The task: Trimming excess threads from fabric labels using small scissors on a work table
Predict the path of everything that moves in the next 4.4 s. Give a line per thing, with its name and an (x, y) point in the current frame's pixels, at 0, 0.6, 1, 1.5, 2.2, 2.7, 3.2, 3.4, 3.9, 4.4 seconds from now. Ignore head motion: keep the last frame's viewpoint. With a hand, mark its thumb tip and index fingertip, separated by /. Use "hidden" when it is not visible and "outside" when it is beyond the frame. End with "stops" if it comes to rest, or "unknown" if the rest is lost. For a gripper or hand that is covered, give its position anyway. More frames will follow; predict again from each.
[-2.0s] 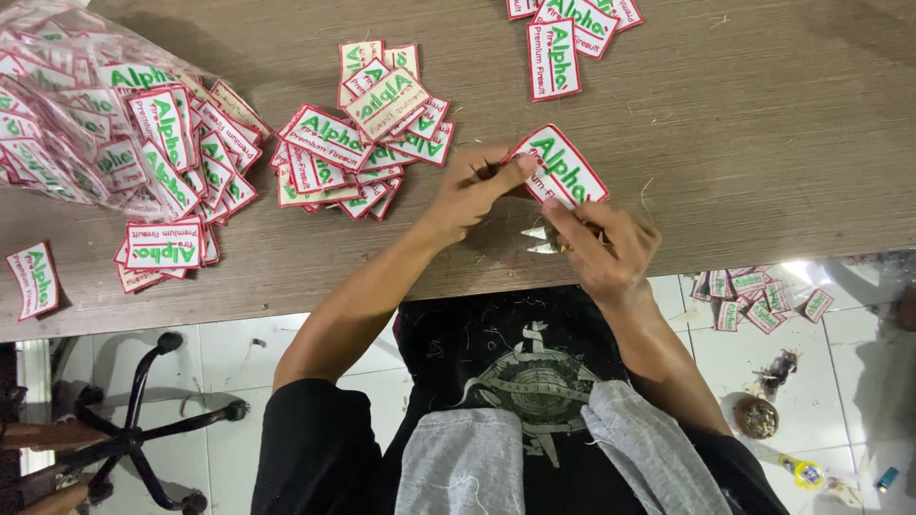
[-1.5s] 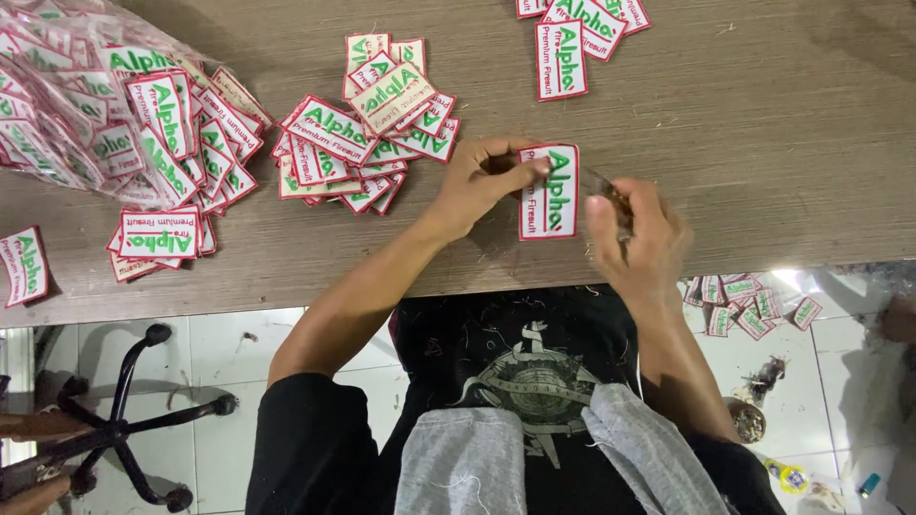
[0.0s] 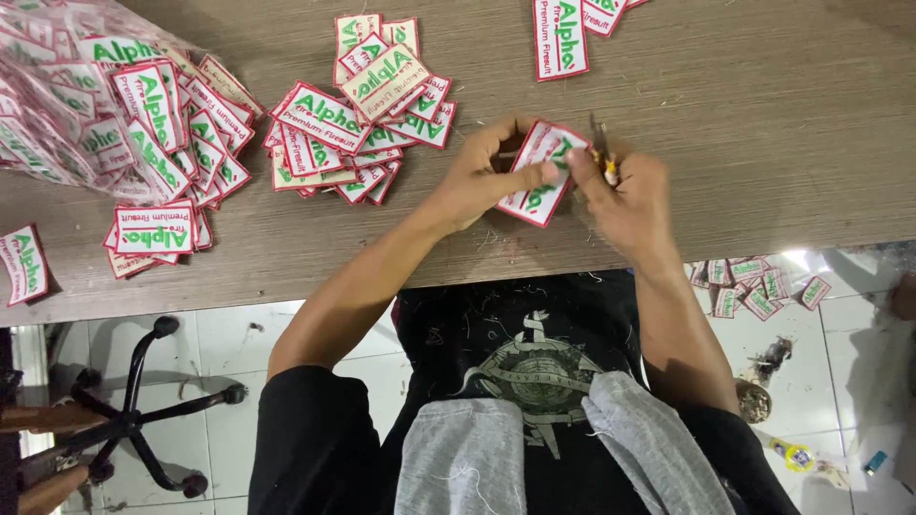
white Alpha fabric label with red border: (544, 173) (616, 120) (580, 150) (582, 125) (578, 148) (574, 132) (576, 129) (577, 127) (606, 121) (592, 128)
yellow-handled thread snips: (605, 156) (691, 134) (643, 147) (620, 168) (598, 186) (590, 183) (589, 181) (593, 169) (614, 167) (600, 174)
left hand: (557, 172)/(554, 137) (487, 89)/(514, 128) (550, 158)/(555, 148) (560, 185)/(547, 147) (546, 172)/(546, 158) (531, 145)/(534, 156) (547, 158)/(548, 143) (533, 156)/(540, 156) (516, 115)/(523, 127) (530, 127)/(539, 119)
right hand: (573, 154)/(575, 186) (656, 109)/(646, 143) (616, 129)/(612, 155) (577, 153)/(574, 174) (563, 165)/(570, 183) (566, 170)/(571, 169) (565, 171)/(570, 174) (576, 167)/(581, 174) (589, 158)/(593, 159) (579, 163)/(587, 159)

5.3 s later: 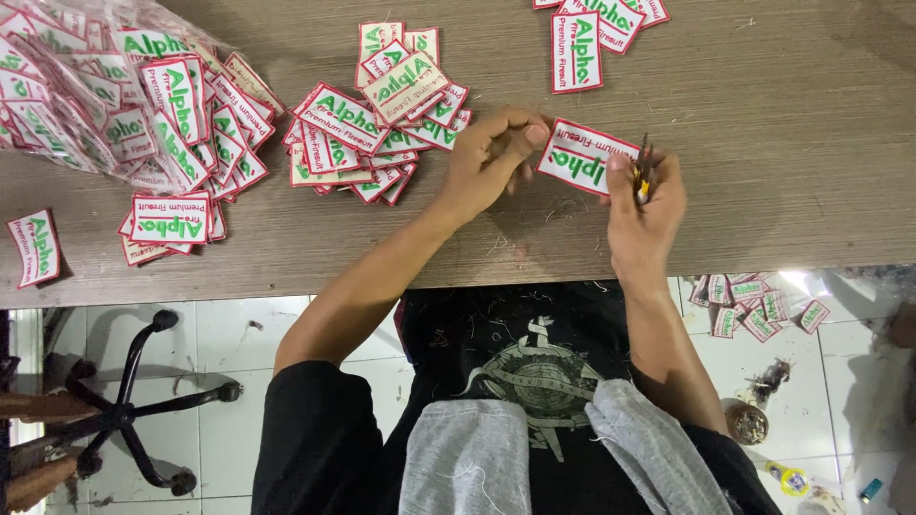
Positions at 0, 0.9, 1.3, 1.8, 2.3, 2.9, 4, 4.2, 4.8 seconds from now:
white Alpha fabric label with red border: (591, 160) (592, 157) (581, 171) (590, 174) (572, 167) (588, 159) (572, 232) (560, 195) (553, 183)
yellow-handled thread snips: (643, 176) (588, 171) (609, 175) (623, 168) (597, 179) (589, 184) (660, 183) (693, 190) (660, 165)
left hand: (541, 128)/(548, 129) (550, 130)/(552, 154) (564, 166)/(555, 145) (547, 147)/(546, 157) (531, 126)/(538, 150) (539, 121)/(542, 150) (570, 213)/(551, 204) (545, 179)/(526, 176) (560, 162)/(555, 164)
right hand: (616, 153)/(622, 162) (570, 173)/(593, 166) (575, 160)/(599, 174) (596, 157)/(613, 185) (572, 181)/(605, 169) (566, 176)/(592, 172) (646, 132)/(597, 87) (695, 130)/(648, 80) (648, 135)/(606, 135)

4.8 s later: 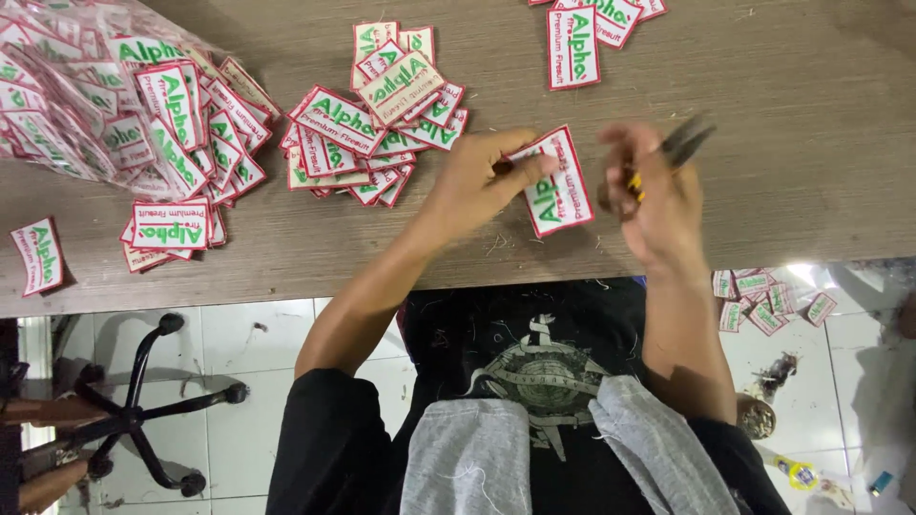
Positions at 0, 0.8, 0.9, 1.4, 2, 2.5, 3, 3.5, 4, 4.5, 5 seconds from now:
white Alpha fabric label with red border: (551, 182) (539, 228) (539, 221) (543, 220) (544, 223) (546, 225) (552, 227) (553, 236) (558, 234) (561, 238) (562, 241)
yellow-handled thread snips: (660, 162) (599, 206) (621, 206) (580, 217) (581, 215) (585, 223) (587, 228) (591, 227) (598, 226) (601, 228) (587, 229)
left hand: (558, 161)/(553, 162) (532, 210)/(526, 197) (531, 205)/(524, 192) (516, 207)/(524, 198) (520, 212)/(530, 203) (520, 211)/(527, 202) (534, 215)/(539, 209) (536, 215)/(538, 207) (536, 219)/(539, 212) (544, 218)/(547, 210) (543, 220)/(547, 211)
right hand: (647, 132)/(605, 132) (600, 200)/(582, 202) (626, 210)/(612, 198) (555, 223)/(585, 200) (553, 218)/(582, 198) (556, 224)/(588, 206) (557, 229)/(590, 212) (563, 230)/(593, 206) (572, 228)/(602, 211) (577, 229)/(604, 211) (570, 227)/(593, 213)

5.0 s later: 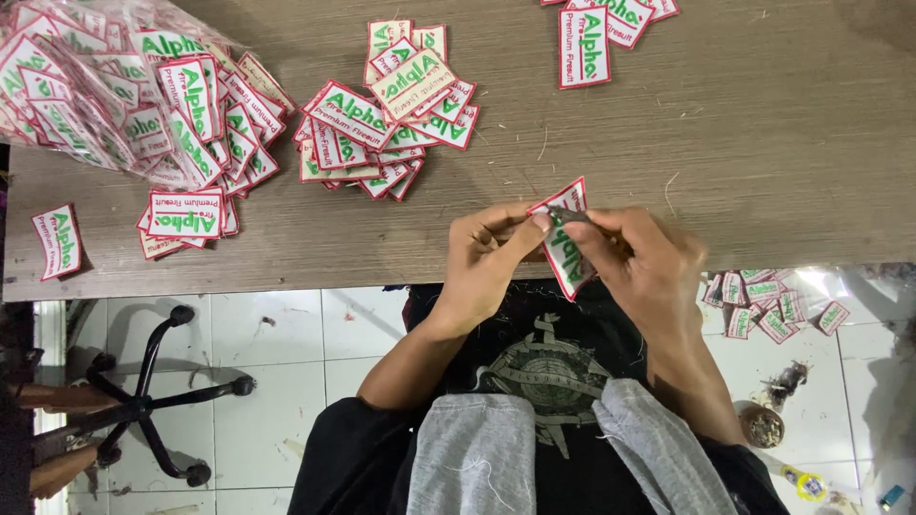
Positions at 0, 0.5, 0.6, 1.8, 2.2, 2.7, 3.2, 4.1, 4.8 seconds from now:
white Alpha fabric label with red border: (567, 237) (550, 257) (552, 262) (573, 191) (633, 161) (564, 164) (584, 208) (557, 216) (571, 201)
yellow-handled thread snips: (593, 226) (621, 252) (621, 253) (661, 179) (692, 185) (738, 190) (627, 225) (629, 252) (633, 238)
left hand: (549, 215)/(553, 207) (553, 221)/(550, 204) (522, 198)/(533, 183) (546, 223)/(554, 233) (527, 243)/(554, 260) (545, 214)/(546, 209) (565, 223)/(557, 208) (556, 168)/(555, 168) (573, 198)/(573, 198)
right hand: (575, 223)/(598, 211) (570, 224)/(578, 252) (573, 225)/(580, 255) (686, 144)/(626, 141) (632, 162)/(633, 185) (776, 162)/(680, 136) (585, 208)/(598, 240) (569, 248)/(594, 265) (567, 225)/(583, 240)

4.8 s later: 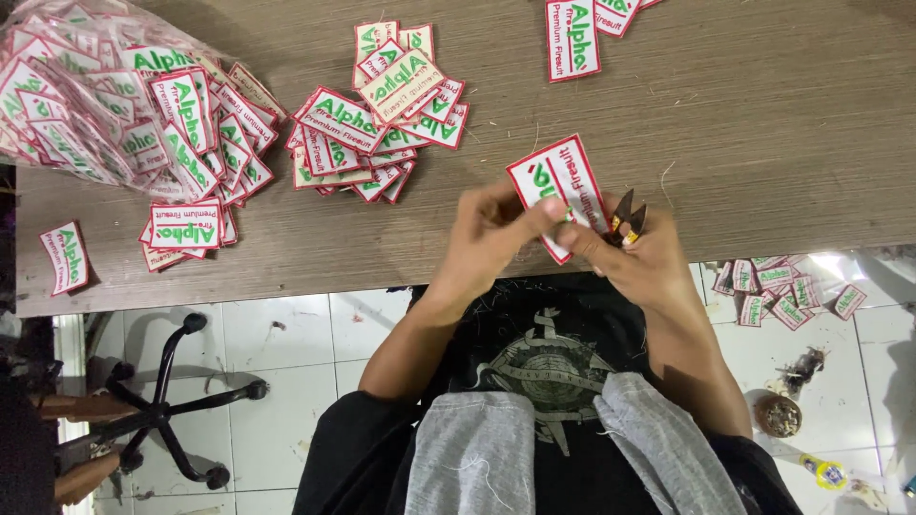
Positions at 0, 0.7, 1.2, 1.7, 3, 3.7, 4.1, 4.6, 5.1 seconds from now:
white Alpha fabric label with red border: (560, 196) (540, 186) (542, 191) (535, 192) (530, 184) (509, 184) stops
yellow-handled thread snips: (624, 230) (615, 237) (605, 228) (602, 225) (632, 220) (615, 228) (618, 229) (611, 229) (620, 235)
left hand: (559, 193)/(561, 192) (543, 201)/(538, 191) (546, 205)/(529, 174) (541, 204)/(519, 165) (565, 229)/(553, 206) (543, 218)/(534, 199) stops
right hand: (556, 220)/(574, 235) (599, 240)/(611, 225) (581, 222)/(610, 214) (576, 220)/(605, 214) (574, 213)/(573, 215) (590, 224)/(614, 213) (592, 226)/(619, 217) (581, 229)/(610, 215) (600, 236)/(619, 232)

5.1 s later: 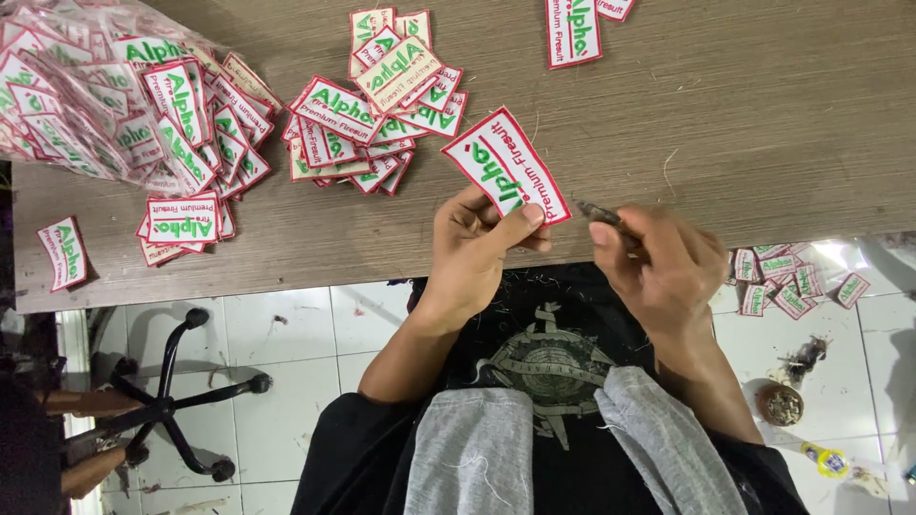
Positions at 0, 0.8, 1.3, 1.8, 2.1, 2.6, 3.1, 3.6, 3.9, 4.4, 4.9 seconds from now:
white Alpha fabric label with red border: (505, 170) (508, 161) (518, 171) (530, 198) (532, 174) (536, 188) (527, 182) (515, 162) (513, 164) (509, 168) (512, 172)
yellow-handled thread snips: (621, 225) (629, 226) (616, 214) (621, 222) (611, 230) (623, 222) (644, 219) (637, 204) (629, 204) (616, 218) (624, 215)
left hand: (539, 211)/(529, 194) (525, 200)/(528, 187) (537, 209)/(536, 187) (553, 211)/(549, 192) (555, 217)/(542, 183) (558, 223)/(544, 204) (565, 226)/(554, 210) (548, 211)/(540, 215) (548, 213)/(540, 216) (546, 218)/(540, 225) (544, 225)/(545, 218)
right hand: (600, 226)/(619, 221) (595, 233)/(627, 217) (588, 217)/(618, 213) (596, 221)/(623, 220) (585, 229)/(621, 227) (587, 221)/(611, 215) (608, 208)/(616, 197) (614, 212)/(634, 176) (605, 215)/(625, 180) (594, 230)/(612, 197) (603, 228)/(622, 197)

